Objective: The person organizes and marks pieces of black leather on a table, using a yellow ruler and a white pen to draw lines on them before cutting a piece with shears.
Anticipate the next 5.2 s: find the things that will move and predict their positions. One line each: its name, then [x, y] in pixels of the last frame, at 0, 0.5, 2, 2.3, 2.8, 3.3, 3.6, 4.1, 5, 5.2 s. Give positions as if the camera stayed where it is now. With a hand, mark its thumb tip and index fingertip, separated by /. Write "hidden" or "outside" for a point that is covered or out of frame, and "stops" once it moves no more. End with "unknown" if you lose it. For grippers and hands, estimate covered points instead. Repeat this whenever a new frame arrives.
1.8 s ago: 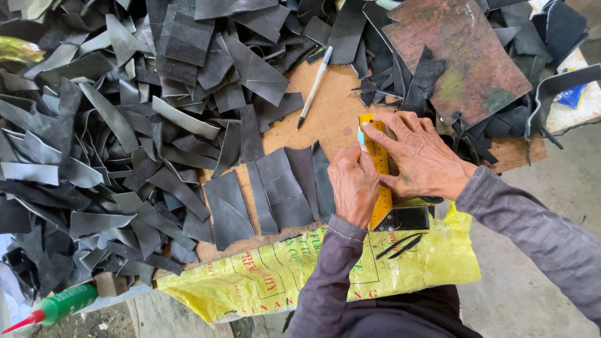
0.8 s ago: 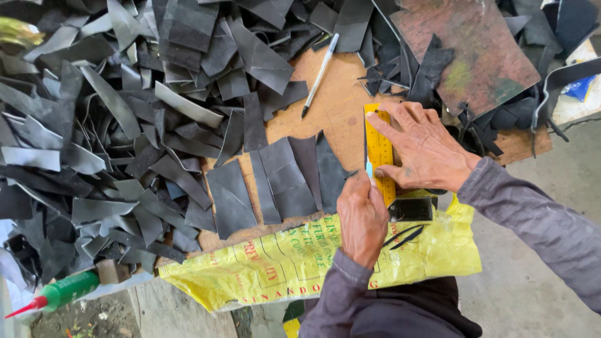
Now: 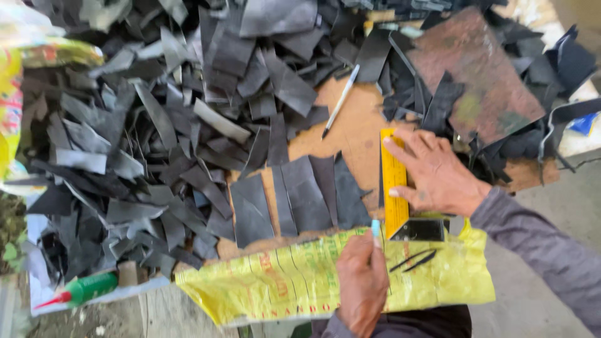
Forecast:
light blue utility knife: [377, 231] [308, 104] [304, 127] stops
yellow try square ruler: [394, 181] [399, 181] [392, 87] stops
large black-handled shears: hidden [468, 168] [451, 164] [481, 150] [496, 215] [374, 256] [331, 270] stops
tapered black leather strip: [380, 183] [380, 183] [237, 259] [245, 241] [223, 223] [214, 227] [205, 233] stops
left hand: [374, 237]/[374, 225] [316, 128]/[305, 115] [257, 229]/[228, 200] [266, 211]/[258, 194] [269, 211]/[251, 190] [273, 221]/[251, 192] [267, 223]/[244, 194] stops
right hand: [393, 193]/[388, 141] [415, 249]/[402, 201] [453, 191]/[472, 160] [491, 171]/[501, 141] [538, 282]/[492, 233] [364, 291]/[378, 277] [318, 296]/[336, 277] [319, 283]/[333, 280] [328, 283]/[336, 281] [332, 284]/[337, 282]

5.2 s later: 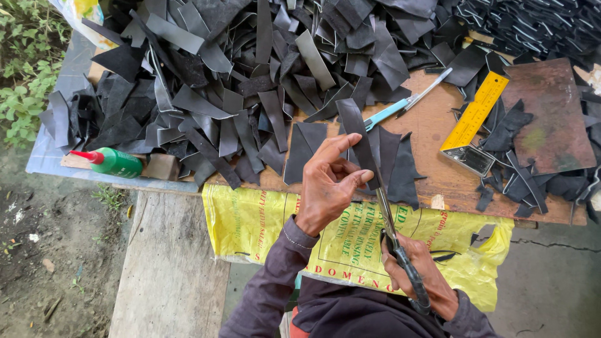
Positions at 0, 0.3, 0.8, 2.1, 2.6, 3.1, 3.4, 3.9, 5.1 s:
large black-handled shears: [393, 240] [394, 241] [396, 245] [402, 256] [397, 262] [412, 278] [433, 288] [468, 274] [515, 179]
tapered black leather strip: [359, 142] [359, 142] [360, 147] [384, 191] [380, 200] [401, 231] [431, 241] [480, 237] [329, 163]
left hand: [367, 174]/[360, 137] [367, 173]/[360, 137] [368, 170]/[362, 142] [382, 202]/[374, 164] [379, 211]/[370, 176] [398, 232]/[396, 199] [429, 241]/[429, 208] [475, 242]/[485, 211] [328, 153]/[336, 133]
right hand: [385, 259]/[388, 259] [386, 261]/[389, 260] [386, 263]/[391, 267] [384, 260]/[389, 260] [384, 267]/[389, 273] [390, 273]/[394, 270] [411, 286]/[412, 284] [441, 281]/[437, 280] [505, 209]/[518, 194]

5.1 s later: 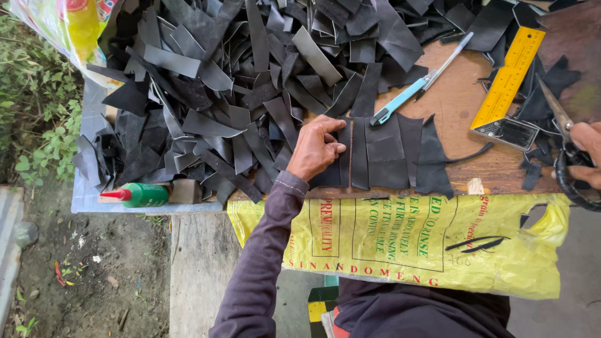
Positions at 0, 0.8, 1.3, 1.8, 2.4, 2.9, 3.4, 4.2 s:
rectangular black leather panel: [327, 167] [329, 165] [328, 152] [328, 154] [315, 155] [326, 155] stops
left hand: [340, 145]/[345, 122] [338, 145]/[349, 124] [326, 155]/[314, 143] [326, 141]/[306, 131] [314, 139]/[298, 127] [323, 139]/[308, 129] [325, 149]/[314, 139] [319, 164]/[314, 141]
right hand: [558, 172]/[574, 152] [366, 170]/[362, 154] [363, 169]/[358, 149] [357, 173]/[352, 146] [355, 174]/[345, 146] [352, 171]/[345, 133] [351, 167]/[341, 140] [346, 170]/[341, 137]

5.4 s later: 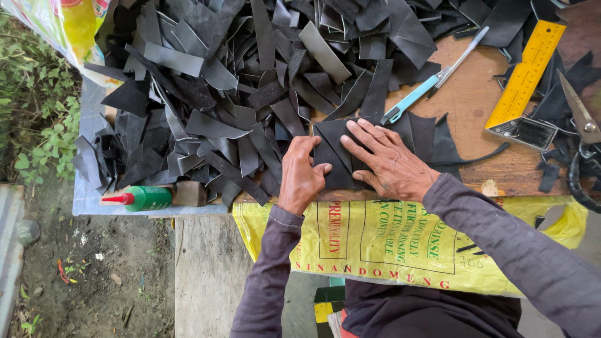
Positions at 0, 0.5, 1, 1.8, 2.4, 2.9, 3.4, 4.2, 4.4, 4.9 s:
light blue utility knife: [411, 99] [411, 99] [411, 99] [412, 100] [420, 89] [421, 80] stops
jagged black leather piece: [445, 148] [445, 148] [445, 148] [445, 148] [445, 148] [461, 161] [463, 166] [452, 165] stops
thin curved leather offcut: [486, 156] [486, 156] [486, 156] [486, 156] [486, 156] [502, 151] [516, 145] hidden hidden hidden
long dark leather scrap: [377, 88] [377, 88] [377, 88] [377, 88] [389, 89] [370, 100] stops
left hand: [326, 167]/[318, 138] [329, 169]/[319, 139] [329, 164]/[322, 135] [358, 104]/[348, 92] [361, 95]/[352, 84] [417, 168]/[410, 144] [415, 171]/[411, 144] [416, 169]/[412, 145] [417, 166]/[410, 146] [421, 174]/[416, 137]
right hand: [357, 178]/[344, 141] [353, 173]/[342, 141] [355, 170]/[333, 135] [442, 99]/[426, 83] [444, 85]/[446, 66] [459, 159]/[463, 151] [430, 144]/[432, 123] [429, 122]/[426, 116] [427, 122]/[426, 117] [429, 121]/[431, 105]

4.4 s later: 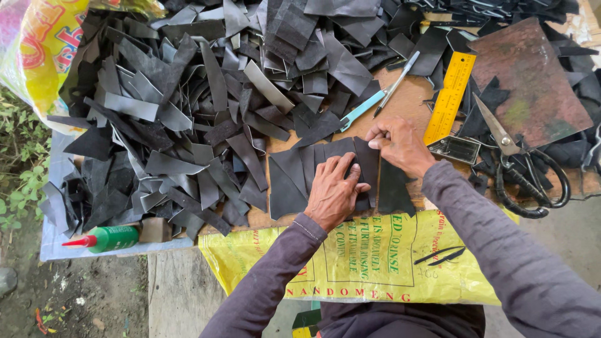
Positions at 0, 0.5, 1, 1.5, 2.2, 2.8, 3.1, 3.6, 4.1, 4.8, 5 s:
left hand: [365, 186]/[357, 168] [369, 193]/[361, 160] [372, 193]/[362, 161] [371, 191]/[359, 163] [371, 196]/[361, 164] [371, 190]/[358, 165] [372, 190]/[358, 162] [372, 189]/[358, 162] [374, 197]/[362, 164] [373, 197]/[365, 163] [373, 196]/[367, 154]
right hand: [373, 145]/[372, 140] [374, 144]/[374, 130] [396, 216]/[388, 182] [394, 214]/[389, 179] [384, 197]/[382, 160] [385, 194]/[376, 157] [381, 180]/[373, 146] [374, 162]/[378, 135] [384, 166]/[379, 143] [386, 196]/[376, 158] [409, 175]/[408, 144]

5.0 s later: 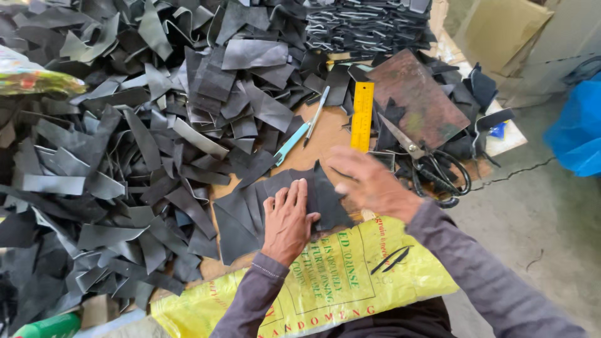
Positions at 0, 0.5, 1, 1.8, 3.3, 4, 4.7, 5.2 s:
reddish-brown template sheet: [418, 101] [431, 87] [396, 155] [277, 207] [271, 204] stops
left hand: [318, 215]/[302, 179] [261, 235]/[238, 213] [223, 252]/[222, 229] [234, 216]/[228, 204] [228, 214]/[221, 223] [232, 215]/[219, 226] [227, 249]/[225, 245] [227, 248]/[224, 240]
right hand: [341, 190]/[333, 163] [443, 136]/[459, 103] [430, 152]/[437, 134] [318, 187]/[316, 170] [317, 198]/[308, 177] [277, 223]/[262, 201] [263, 223]/[243, 201] [259, 221]/[239, 201]

